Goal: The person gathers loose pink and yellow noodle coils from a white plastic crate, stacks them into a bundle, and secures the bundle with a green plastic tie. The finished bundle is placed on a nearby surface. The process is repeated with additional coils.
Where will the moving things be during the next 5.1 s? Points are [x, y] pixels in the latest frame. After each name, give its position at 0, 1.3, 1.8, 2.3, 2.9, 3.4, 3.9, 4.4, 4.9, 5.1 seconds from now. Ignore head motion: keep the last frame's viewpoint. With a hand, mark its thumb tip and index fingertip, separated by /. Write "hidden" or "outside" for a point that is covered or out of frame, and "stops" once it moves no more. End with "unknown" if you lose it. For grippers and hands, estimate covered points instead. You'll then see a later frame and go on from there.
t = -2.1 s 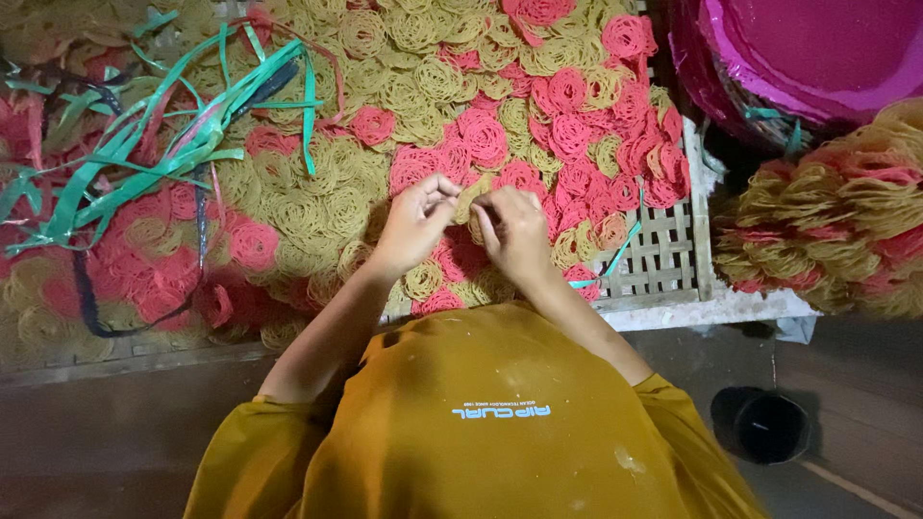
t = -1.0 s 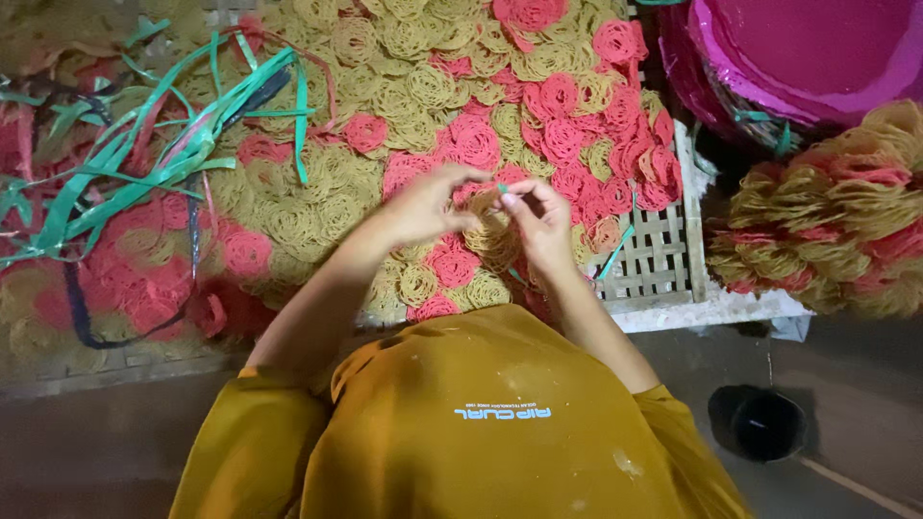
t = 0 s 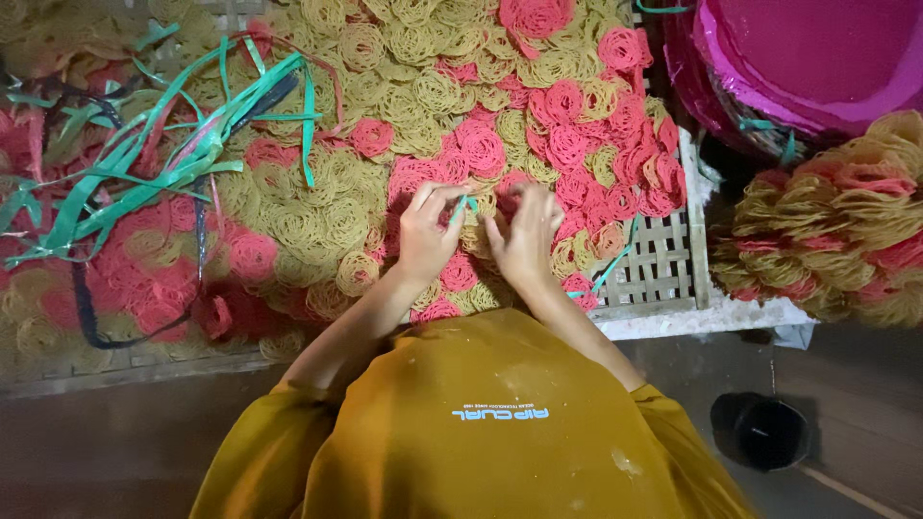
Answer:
stack of noodle coils on a green plastic tie: [477, 235] [494, 243] [492, 227] [479, 240] [483, 234] [485, 229] [470, 233] stops
pink noodle coil: [479, 148] [479, 148] [489, 147] [473, 175] [471, 208] [477, 211] hidden hidden hidden hidden
pink noodle coil: [412, 177] [412, 177] [412, 177] [412, 177] [412, 177] [417, 181] [424, 180] [444, 199] stops
left hand: [463, 205]/[466, 188] [499, 225]/[502, 229] [492, 145]/[490, 114] [468, 178]/[480, 155] [474, 189]/[487, 181] [420, 212]/[412, 155] [420, 189]/[422, 164] [433, 204]/[436, 182] stops
right hand: [482, 215]/[511, 185] [502, 205]/[497, 197] [523, 188]/[513, 181] [482, 189]/[489, 185] [520, 220]/[508, 205] [509, 192]/[500, 187] [459, 204]/[463, 198] stops

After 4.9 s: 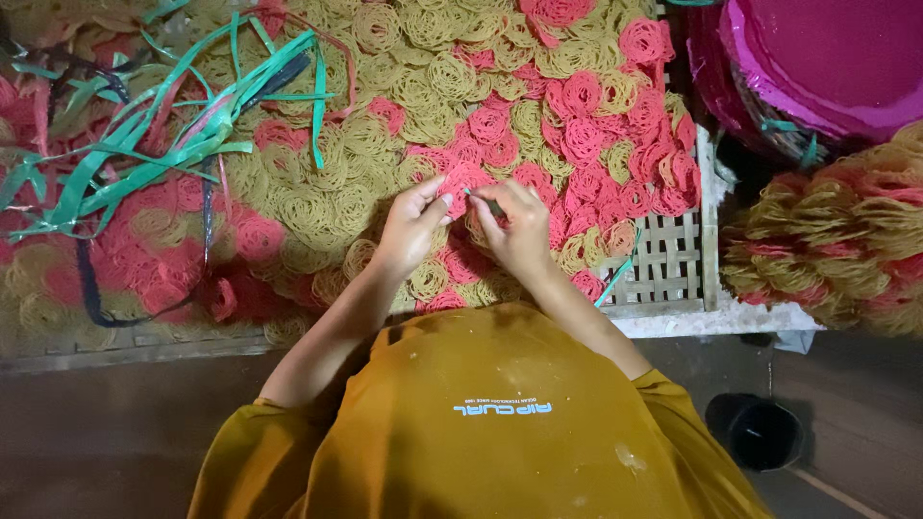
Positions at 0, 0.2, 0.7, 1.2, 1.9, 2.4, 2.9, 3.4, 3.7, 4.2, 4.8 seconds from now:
stack of noodle coils on a green plastic tie: [479, 231] [479, 231] [478, 233] [494, 235] [513, 238] [646, 242] [708, 277] [584, 292] [615, 265] [630, 257] [642, 269]
pink noodle coil: [461, 187] [463, 186] [465, 190] [485, 204] [507, 219] [657, 250] [709, 287] hidden hidden hidden hidden
yellow noodle coil: hidden hidden hidden hidden hidden hidden hidden hidden [455, 123] [546, 180] [618, 238]
left hand: [449, 197]/[449, 171] [452, 197]/[454, 174] [450, 207]/[456, 174] [473, 190]/[483, 181] [467, 168]/[475, 158] [698, 204]/[718, 195] [627, 250]/[627, 238] [571, 268]/[571, 259] [451, 151]/[472, 103] [543, 165]/[555, 147] [607, 231]/[615, 216]
right hand: [474, 199]/[478, 195] [475, 198]/[477, 195] [474, 198]/[478, 193] [500, 199]/[498, 177] [563, 294]/[575, 292] [710, 244]/[694, 251] [740, 258]/[776, 231] [596, 278]/[597, 272] [635, 251]/[637, 246] [642, 243]/[640, 238] [641, 248]/[648, 244]

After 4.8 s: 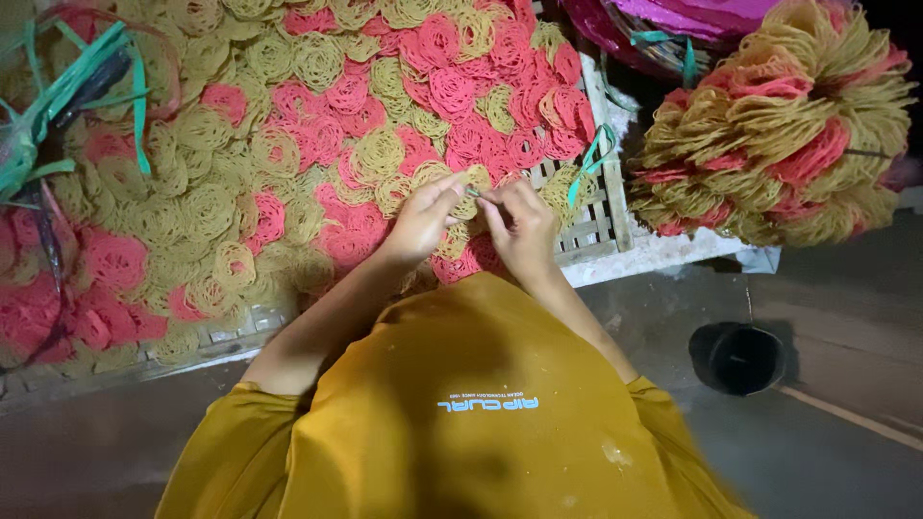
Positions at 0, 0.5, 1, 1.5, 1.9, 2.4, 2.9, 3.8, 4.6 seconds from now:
stack of noodle coils on a green plastic tie: [487, 223] [511, 220] [513, 229] [494, 224] [489, 212] [484, 234] [504, 234] [517, 237] [503, 223]
yellow noodle coil: [467, 193] [507, 212] hidden hidden hidden hidden hidden hidden hidden
yellow noodle coil: hidden hidden hidden [453, 239] [444, 233] [459, 215] [489, 208] [514, 236] hidden
yellow noodle coil: hidden hidden hidden [432, 186] [432, 186] [432, 186] [432, 186] hidden [468, 187]
left hand: [460, 188]/[474, 169] [497, 198]/[510, 188] [498, 202]/[508, 185] [430, 249]/[456, 240] [440, 218]/[453, 213] [455, 200]/[467, 191] [470, 214]/[490, 191] [508, 208]/[523, 199] [456, 174]/[473, 161]
right hand: [483, 200]/[488, 194] [523, 204]/[524, 190] [517, 215]/[519, 202] [503, 216]/[504, 213] [499, 218]/[500, 218] [483, 220]/[490, 220] [494, 218]/[503, 212] [528, 226]/[530, 207] [497, 204]/[501, 204]

